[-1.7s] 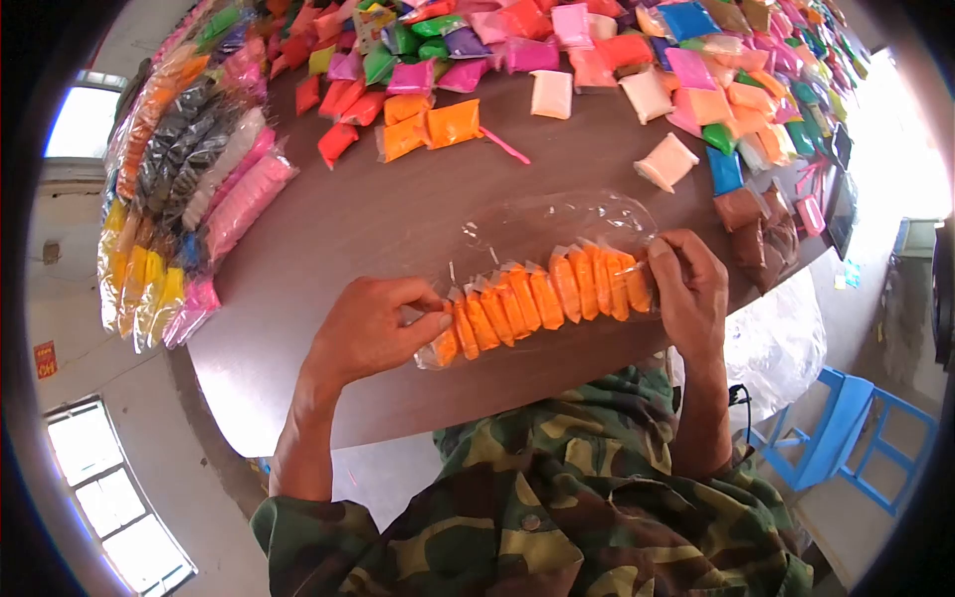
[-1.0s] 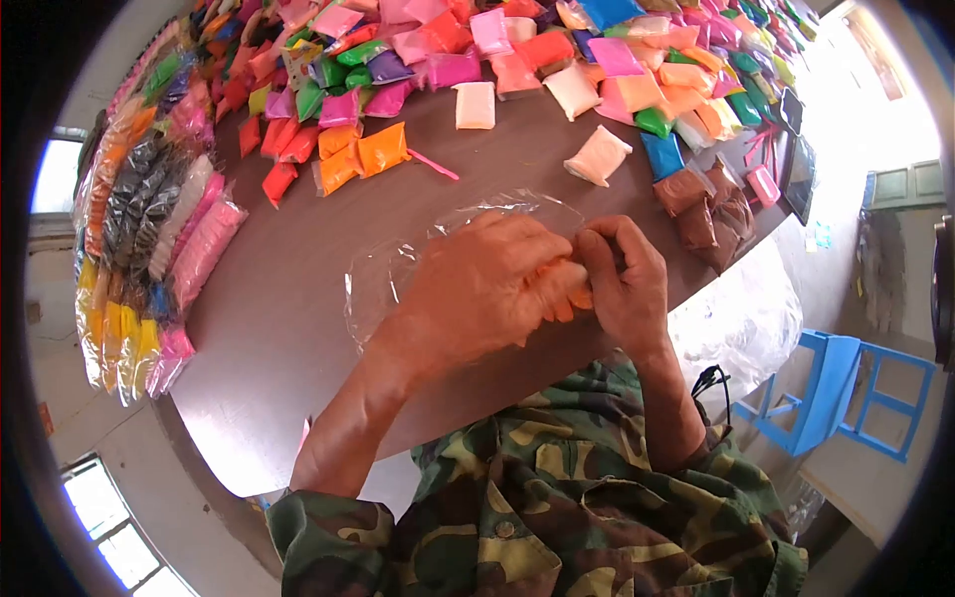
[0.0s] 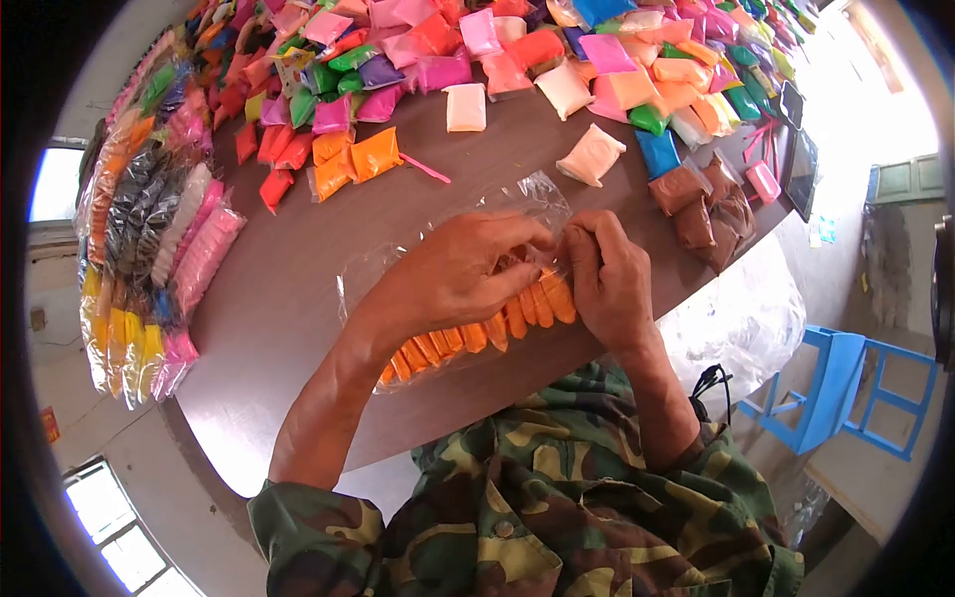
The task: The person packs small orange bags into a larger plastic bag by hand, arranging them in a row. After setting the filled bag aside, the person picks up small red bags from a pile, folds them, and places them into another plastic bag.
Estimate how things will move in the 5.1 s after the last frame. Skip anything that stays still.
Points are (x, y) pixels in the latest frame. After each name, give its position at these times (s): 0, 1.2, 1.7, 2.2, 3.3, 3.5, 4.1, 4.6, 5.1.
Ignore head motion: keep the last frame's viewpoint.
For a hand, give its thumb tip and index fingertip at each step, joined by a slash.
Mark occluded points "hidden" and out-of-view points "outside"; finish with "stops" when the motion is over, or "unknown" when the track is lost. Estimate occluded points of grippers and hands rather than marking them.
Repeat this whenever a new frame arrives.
clear plastic bag of orange packets: (477, 321) (465, 318) (467, 320) (463, 323) (448, 327) (448, 330) (431, 337) stops
left hand: (532, 272)/(541, 252) (480, 335)/(466, 295) (460, 341)/(459, 311) (429, 343)/(429, 324) (425, 315)/(421, 296) (427, 322)/(420, 295) (392, 327)/(387, 321) (385, 324)/(383, 327) (387, 321)/(388, 309)
right hand: (573, 233)/(571, 229) (571, 224)/(568, 223) (565, 219)/(567, 220) (567, 219)/(569, 220) (460, 314)/(463, 307) (459, 310)/(467, 304) (458, 303)/(472, 304) (457, 305)/(465, 301) (463, 290)/(458, 285)

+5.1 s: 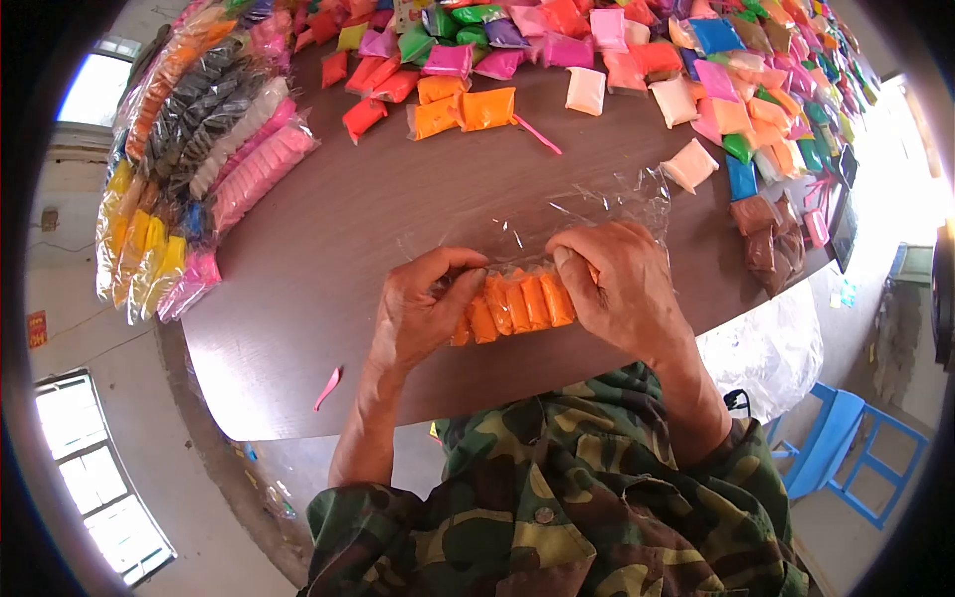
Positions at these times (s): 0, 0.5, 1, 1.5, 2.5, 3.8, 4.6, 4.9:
clear plastic bag of orange packets: (525, 300) (532, 300) (544, 292) (544, 300) (527, 310) (556, 307) (555, 311) (559, 316)
left hand: (476, 273)/(477, 261) (474, 274)/(475, 262) (414, 263)/(397, 248) (425, 276)/(427, 262) (433, 365)/(444, 342) (443, 354)/(449, 334) stops
right hand: (570, 255)/(566, 249) (539, 305)/(524, 280) (494, 341)/(482, 300) (489, 349)/(483, 312) (493, 341)/(492, 317) (615, 295)/(616, 270) (650, 256)/(653, 252) (662, 272)/(666, 270)

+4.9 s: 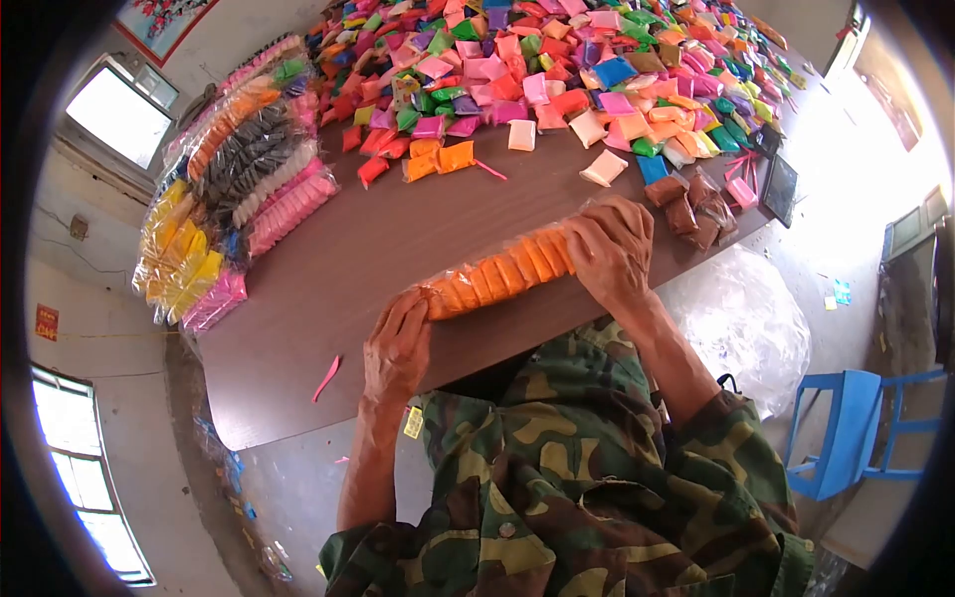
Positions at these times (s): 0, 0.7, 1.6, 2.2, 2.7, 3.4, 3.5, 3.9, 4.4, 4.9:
clear plastic bag of orange packets: (503, 273) (505, 282) (475, 287) (469, 276) (460, 274) (379, 236) (349, 222) (273, 200) (280, 203) (285, 201)
left hand: (423, 320)/(424, 301) (422, 324)/(423, 304) (370, 283)/(377, 293) (393, 297)/(367, 291) (387, 294)/(367, 289) (311, 262)/(304, 263) (287, 253)/(280, 255) (221, 222)/(219, 228) (232, 227)/(228, 227) (241, 227)/(228, 231)
right hand: (577, 230)/(574, 222) (585, 272)/(583, 252) (538, 224)/(560, 228) (546, 235)/(563, 216) (532, 237)/(540, 232) (432, 175)/(439, 167) (389, 164)/(399, 157) (301, 148)/(310, 149) (308, 164)/(319, 162) (335, 185)/(340, 175)

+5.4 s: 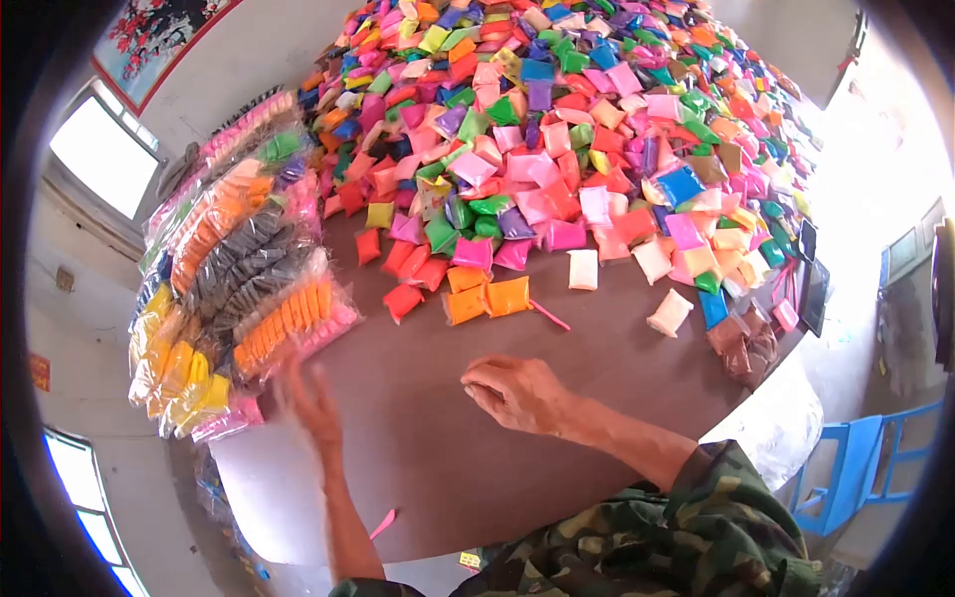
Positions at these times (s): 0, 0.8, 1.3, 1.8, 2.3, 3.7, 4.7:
orange packet: (507, 296) (540, 307) (641, 320) stops
orange packet: (466, 304) (499, 309) (597, 321) stops
thin pink plastic stick: (551, 315) (560, 319) (608, 295) stops
red packet: (403, 300) (403, 300) (403, 300) (408, 284) (472, 408) (449, 444) (449, 444)
red packet: (430, 273) (430, 273) (430, 273) (432, 271) (482, 402) (491, 418) (491, 418)
red packet: (406, 260) (406, 260) (406, 260) (414, 258) (464, 368) (470, 386) (470, 386)
red packet: hidden hidden hidden hidden (364, 188) (351, 195) (402, 271)
red packet: hidden hidden hidden hidden hidden (382, 184) (416, 240)
magenta packet: (406, 227) (406, 227) (406, 227) (406, 227) (406, 227) (406, 227) (414, 286)
left hand: (319, 367)/(296, 351) (522, 328)/(497, 293) (586, 324)/(568, 285) (435, 275)/(403, 251) (487, 415)/(457, 370) (350, 210)/(342, 192) (416, 254)/(396, 238)
right hand: (474, 390)/(470, 381) (496, 429)/(494, 420) (492, 422)/(481, 414) (488, 424)/(488, 420) (501, 385)/(500, 381) (497, 347)/(497, 343) (495, 352)/(495, 350)

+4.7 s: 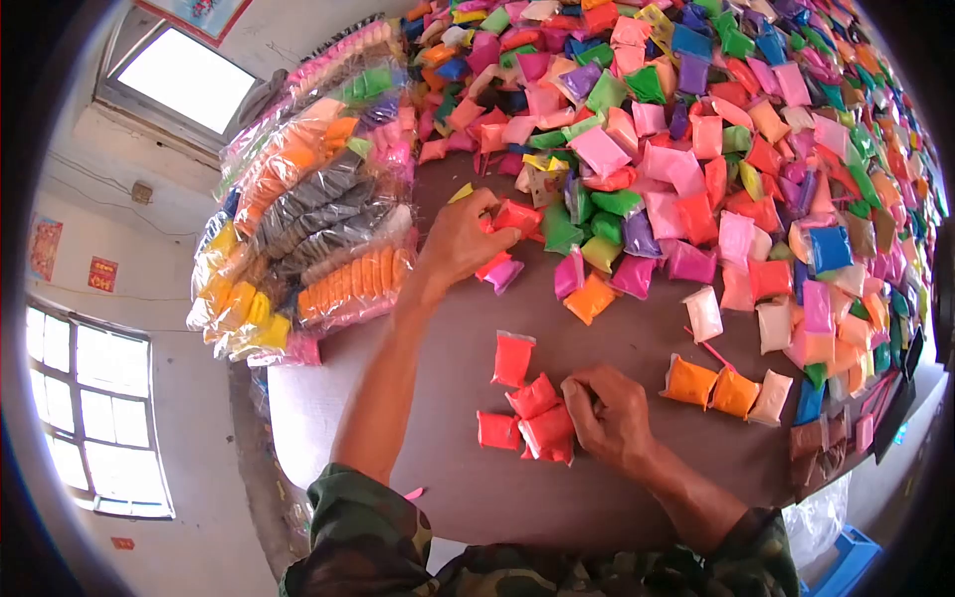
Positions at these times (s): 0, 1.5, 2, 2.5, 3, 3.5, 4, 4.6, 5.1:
red packet: (491, 263) (493, 397) stops
red packet: (516, 219) (548, 402) hidden hidden hidden hidden hidden hidden hidden
red packet: hidden hidden hidden hidden hidden hidden hidden (575, 133) (593, 145)
red packet: hidden hidden hidden hidden hidden (566, 162) (645, 207) (562, 144) (558, 154)
green packet: (560, 228) (560, 228) (520, 295) (532, 211) hidden hidden hidden hidden hidden
yellow printed card: (545, 164) (545, 164) (545, 164) (545, 164) (563, 124) (508, 144) (504, 184) stops
left hand: (513, 239)/(494, 212) (474, 413)/(459, 373) (520, 298)/(490, 245) (548, 216)/(529, 158) (603, 217)/(600, 190) (562, 168)/(555, 155) (608, 195)/(604, 181) (540, 152)/(536, 134) (625, 165)/(590, 122)

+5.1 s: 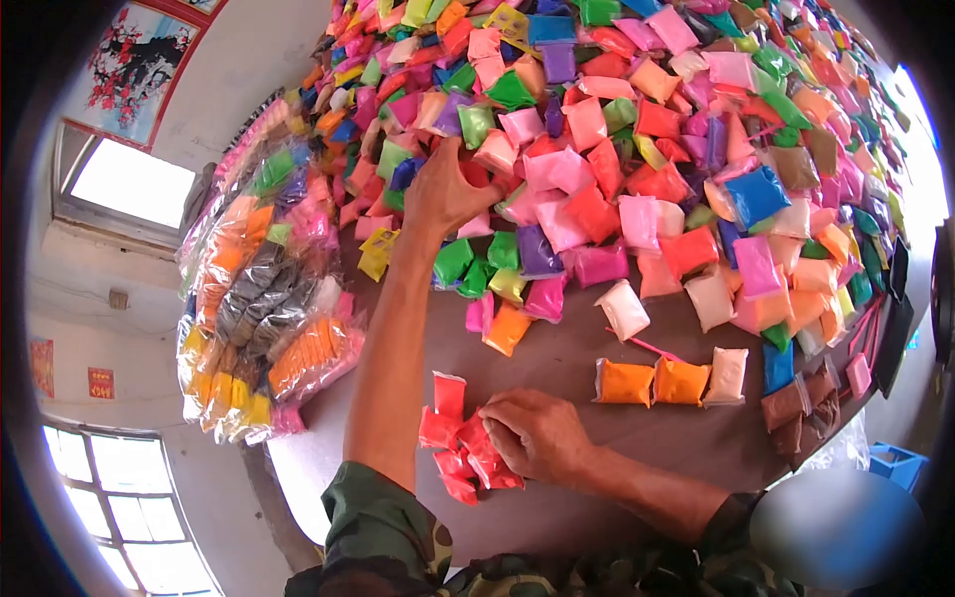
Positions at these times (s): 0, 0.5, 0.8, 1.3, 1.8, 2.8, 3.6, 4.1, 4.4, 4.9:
red packet: (473, 172) (475, 186) (444, 219) (493, 364) stops
red packet: (421, 202) (413, 218) (408, 229) (448, 409) (440, 396) (440, 396) hidden hidden hidden hidden
red packet: (594, 213) (594, 213) (594, 213) (594, 213) (594, 213) (594, 213) (607, 219) (601, 180) (543, 187) hidden
left hand: (508, 181)/(467, 149) (488, 186)/(473, 175) (437, 216)/(429, 217) (447, 396)/(449, 360) (471, 229)/(454, 220) (427, 331)/(408, 330) (614, 242)/(619, 200) (611, 199)/(613, 135) (562, 200)/(558, 145) (607, 221)/(616, 170)
right hand: (490, 428)/(488, 413) (491, 428)/(490, 416) (490, 427)/(490, 417) (506, 404)/(504, 394) (501, 411)/(500, 381) (503, 406)/(499, 383) (503, 414)/(504, 392) stops

